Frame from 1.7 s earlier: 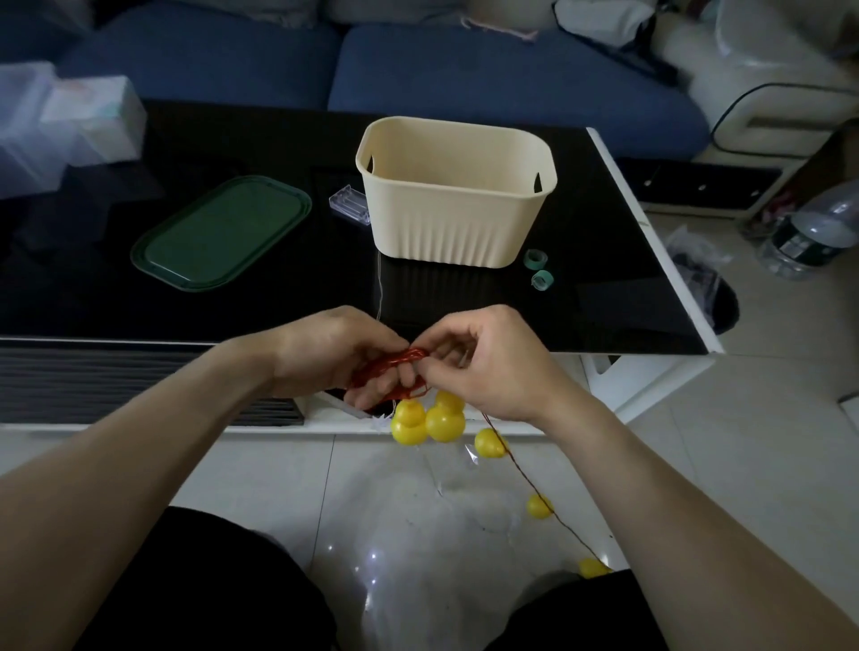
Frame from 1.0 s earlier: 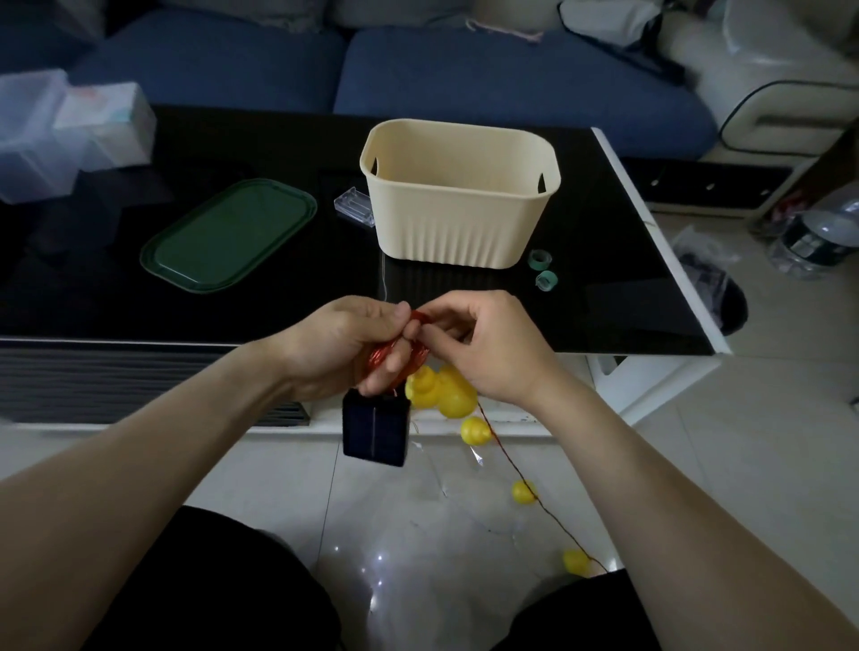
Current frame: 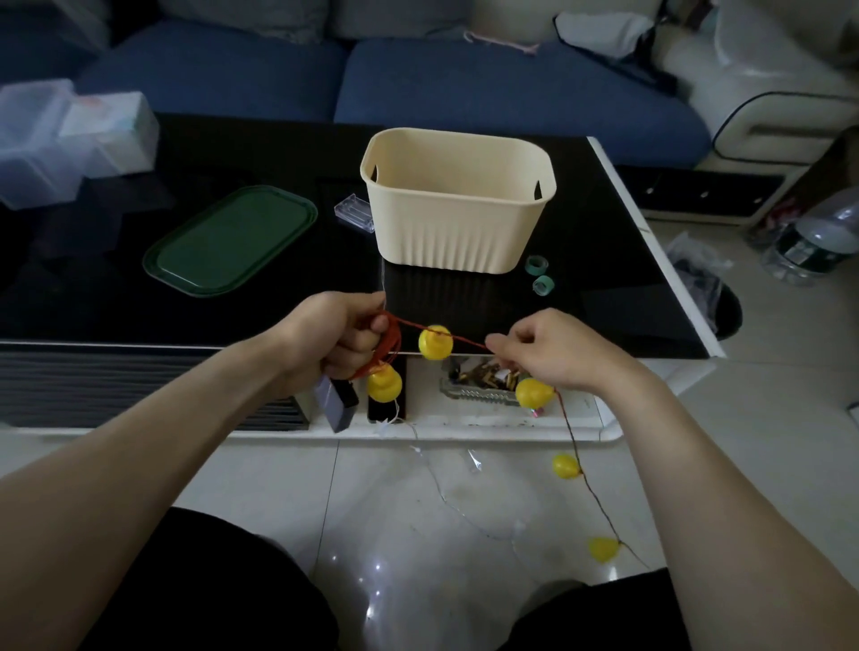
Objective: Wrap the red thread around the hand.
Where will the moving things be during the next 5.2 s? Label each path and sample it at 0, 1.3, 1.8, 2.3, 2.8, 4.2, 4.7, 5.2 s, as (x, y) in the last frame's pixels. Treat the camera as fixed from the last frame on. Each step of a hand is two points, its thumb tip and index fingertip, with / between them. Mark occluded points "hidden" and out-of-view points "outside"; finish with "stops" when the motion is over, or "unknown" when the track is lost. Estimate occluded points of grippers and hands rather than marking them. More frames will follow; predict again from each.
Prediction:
red-wire string lights with yellow gourd bulbs: (392, 365) (434, 433) (407, 439) (393, 388) (413, 374) (420, 424) (417, 436) (413, 397)
left hand: (383, 300)/(375, 326) (448, 370)/(445, 399) (442, 390)/(412, 413) (384, 315)/(368, 334) (413, 305)/(424, 321) (438, 360)/(415, 387) (435, 383)/(409, 407) (389, 313)/(367, 334)
right hand: (484, 333)/(500, 371) (408, 414)/(449, 377) (443, 417)/(455, 415) (474, 338)/(499, 381) (438, 383)/(429, 388) (439, 396)/(442, 390) (440, 391)/(437, 387) (453, 401)/(447, 404)

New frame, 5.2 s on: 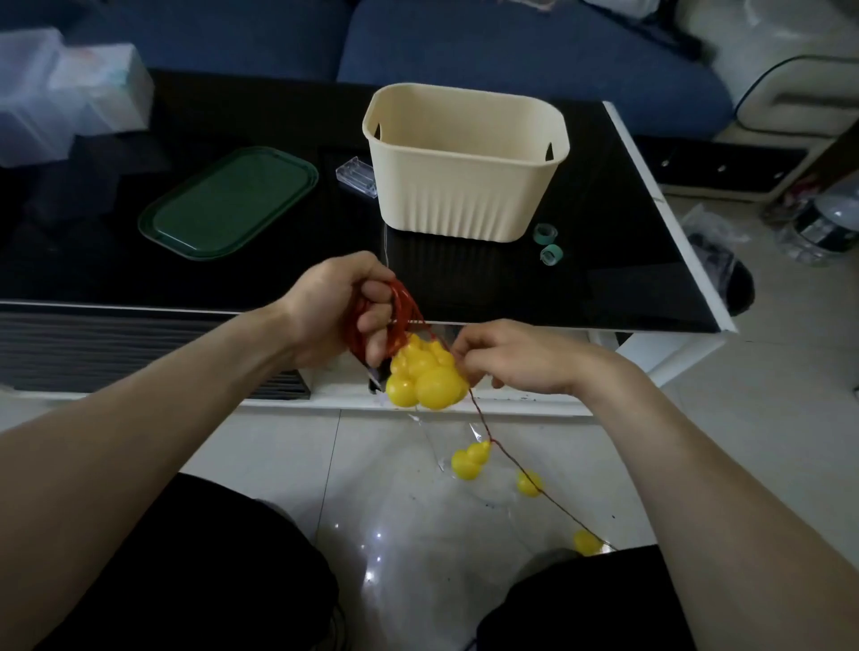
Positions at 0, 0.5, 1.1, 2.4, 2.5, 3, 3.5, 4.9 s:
red-wire string lights with yellow gourd bulbs: (413, 362) (411, 348) (426, 350) (416, 423) (417, 418) (420, 406) (416, 357) (418, 428)
left hand: (390, 276)/(367, 295) (390, 274)/(375, 286) (396, 280)/(396, 299) (468, 369)/(443, 388) (464, 367)/(438, 384) (433, 332)/(397, 348) (388, 276)/(390, 297) (463, 375)/(448, 391)
right hand: (455, 368)/(449, 371) (487, 339)/(501, 360) (462, 330)/(436, 324) (452, 414)/(470, 408) (451, 400)/(469, 401) (467, 306)/(483, 384) (473, 347)/(472, 364) (440, 418)/(436, 343)

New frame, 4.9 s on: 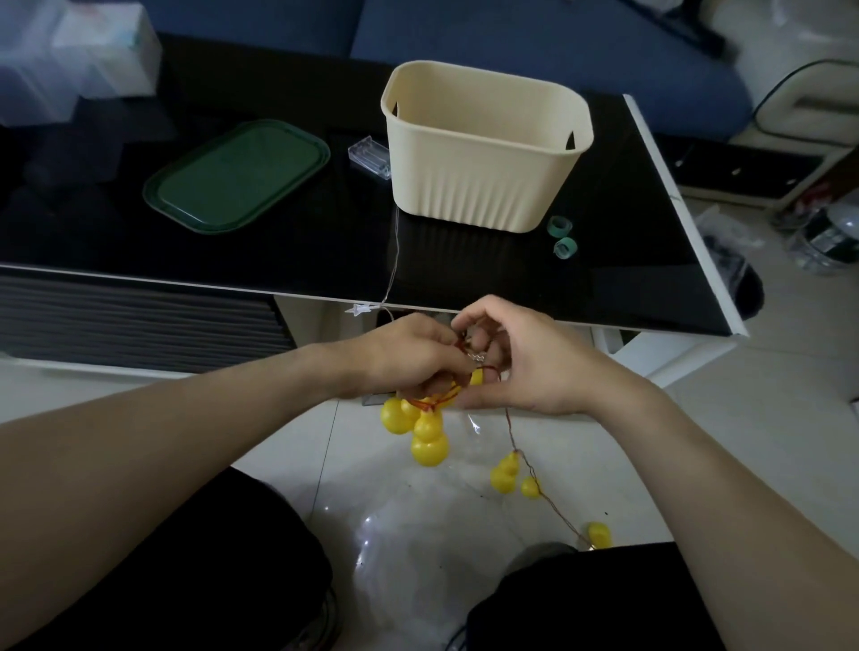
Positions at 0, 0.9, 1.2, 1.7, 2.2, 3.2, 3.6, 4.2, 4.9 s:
red-wire string lights with yellow gourd bulbs: (425, 416) (454, 400) (454, 400) (467, 387) (438, 360) (449, 329) (499, 383) (459, 432) (445, 417)
left hand: (473, 365)/(457, 381) (463, 323)/(447, 361) (468, 314)/(454, 350) (489, 293)/(461, 339) (439, 249)/(425, 287) (408, 222)/(419, 254) (509, 284)/(515, 312) (503, 356)/(483, 388) (501, 330)/(457, 346)
right hand: (449, 407)/(448, 331) (464, 342)/(446, 324) (459, 344)/(443, 307) (480, 317)/(471, 293) (475, 305)/(479, 314) (487, 339)/(493, 352) (483, 346)/(484, 360) (486, 387)/(494, 335) (496, 348)/(517, 370)

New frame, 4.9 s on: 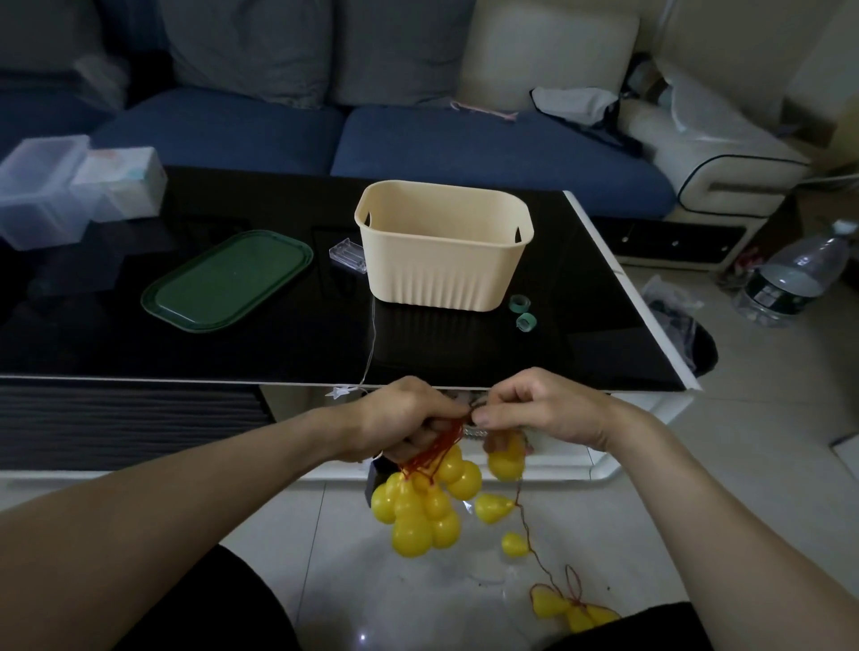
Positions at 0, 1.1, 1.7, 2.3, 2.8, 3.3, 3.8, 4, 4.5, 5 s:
red-wire string lights with yellow gourd bulbs: (424, 489) (435, 410) (454, 470) (438, 501) (431, 492) (418, 431) (427, 422) (431, 431) (448, 484) (412, 500)
left hand: (470, 400)/(430, 418) (422, 330)/(430, 346) (473, 391)/(467, 416) (467, 405)/(446, 435) (457, 403)/(430, 425) (400, 346)/(389, 368) (387, 321)/(403, 361) (406, 325)/(419, 358) (456, 371)/(478, 420) (477, 423)/(444, 461)
right hand: (465, 418)/(487, 437) (434, 435)/(444, 444) (460, 411)/(478, 392) (466, 445)/(453, 412) (444, 433)/(450, 418) (471, 346)/(473, 411) (457, 415)/(458, 420) (454, 417)/(437, 422) (448, 420)/(436, 415) (448, 463)/(462, 442)

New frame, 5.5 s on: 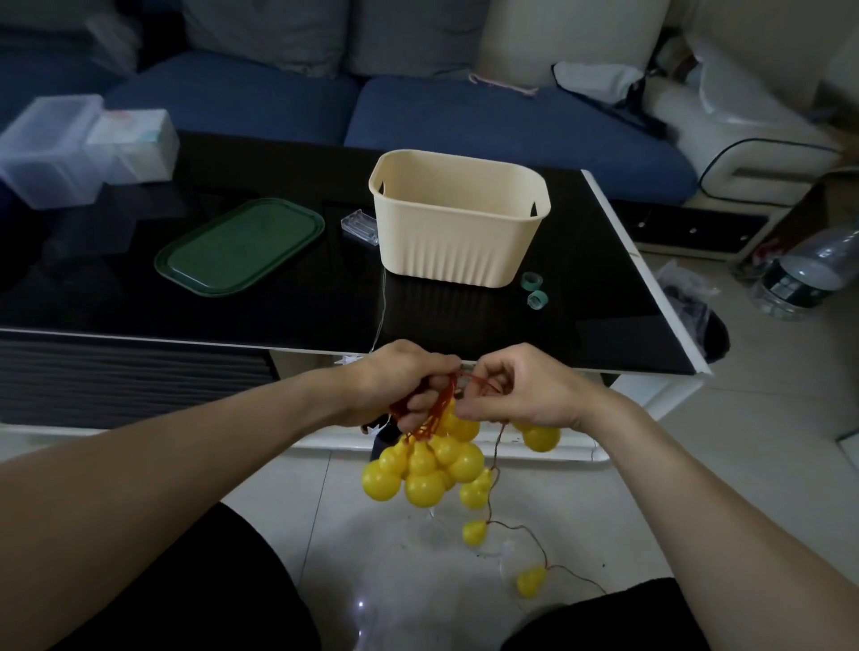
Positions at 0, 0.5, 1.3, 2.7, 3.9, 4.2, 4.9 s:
red-wire string lights with yellow gourd bulbs: (427, 454) (433, 457) (429, 445) (430, 409) (408, 463) (410, 463) (393, 453)
left hand: (459, 359)/(430, 391) (471, 366)/(449, 406) (456, 354)/(427, 373) (437, 330)/(445, 333) (470, 401)/(440, 419) (458, 398)/(432, 424) (440, 374)/(408, 385)
right hand: (452, 412)/(468, 405) (458, 404)/(466, 413) (452, 393)/(468, 397) (454, 383)/(439, 392) (442, 433)/(450, 404) (442, 427)/(453, 415) (425, 404)/(453, 404)

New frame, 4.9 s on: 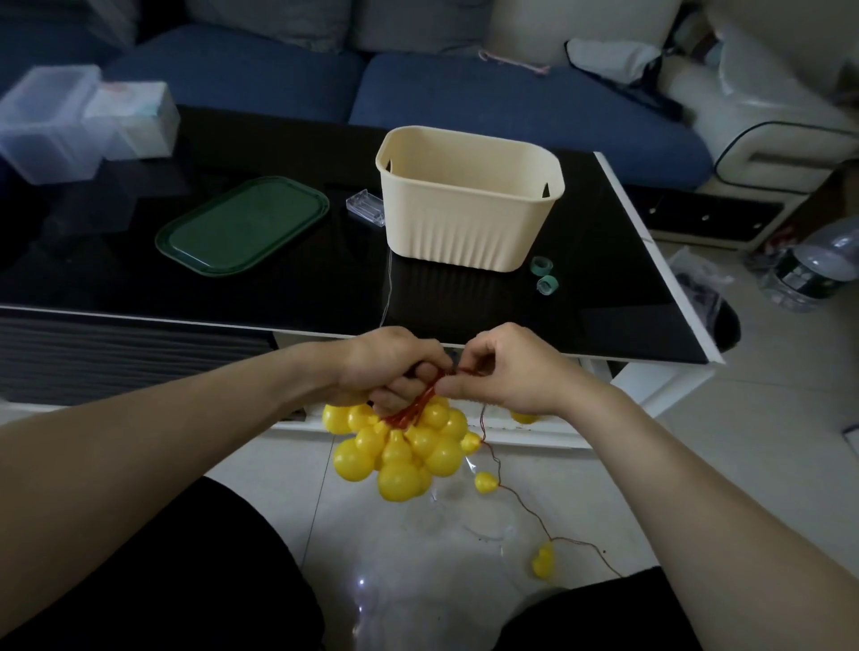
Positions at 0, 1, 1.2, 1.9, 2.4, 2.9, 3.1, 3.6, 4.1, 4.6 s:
red-wire string lights with yellow gourd bulbs: (400, 438) (432, 380) (435, 367) (428, 434) (423, 434) (443, 430) (445, 424) (457, 423) (457, 413) (432, 416)
left hand: (449, 359)/(416, 369) (427, 291)/(423, 312) (431, 287)/(431, 296) (475, 337)/(463, 393) (462, 355)/(456, 392) (450, 359)/(463, 379) (455, 351)/(466, 370) (457, 342)/(469, 371) (455, 321)/(457, 343) (452, 326)/(442, 343)
right hand: (433, 388)/(461, 389) (458, 347)/(474, 365) (453, 351)/(464, 367) (437, 397)/(460, 369) (470, 368)/(471, 375) (465, 360)/(450, 348) (464, 352)/(454, 333) (466, 366)/(451, 333) (450, 363)/(452, 329) (446, 370)/(456, 355)

